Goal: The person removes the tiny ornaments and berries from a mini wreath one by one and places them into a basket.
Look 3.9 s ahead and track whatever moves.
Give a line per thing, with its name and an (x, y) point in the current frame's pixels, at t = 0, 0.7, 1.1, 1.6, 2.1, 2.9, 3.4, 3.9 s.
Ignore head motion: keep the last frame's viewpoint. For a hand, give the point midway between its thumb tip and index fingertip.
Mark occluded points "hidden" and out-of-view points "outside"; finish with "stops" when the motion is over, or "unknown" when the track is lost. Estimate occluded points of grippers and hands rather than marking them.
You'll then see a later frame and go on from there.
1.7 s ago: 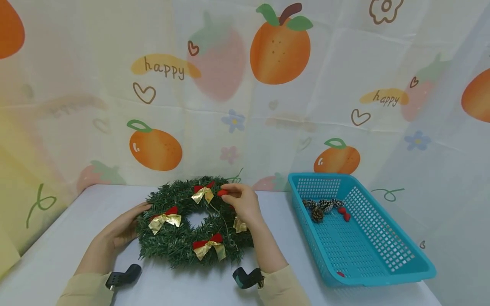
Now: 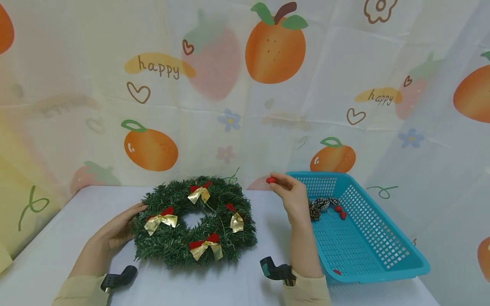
small red berry ornament: (271, 180) (295, 180) (307, 181) (320, 184) (336, 190) (319, 225) hidden hidden
right hand: (266, 179) (291, 178) (302, 180) (316, 182) (332, 187) (339, 191) (338, 189) (334, 186)

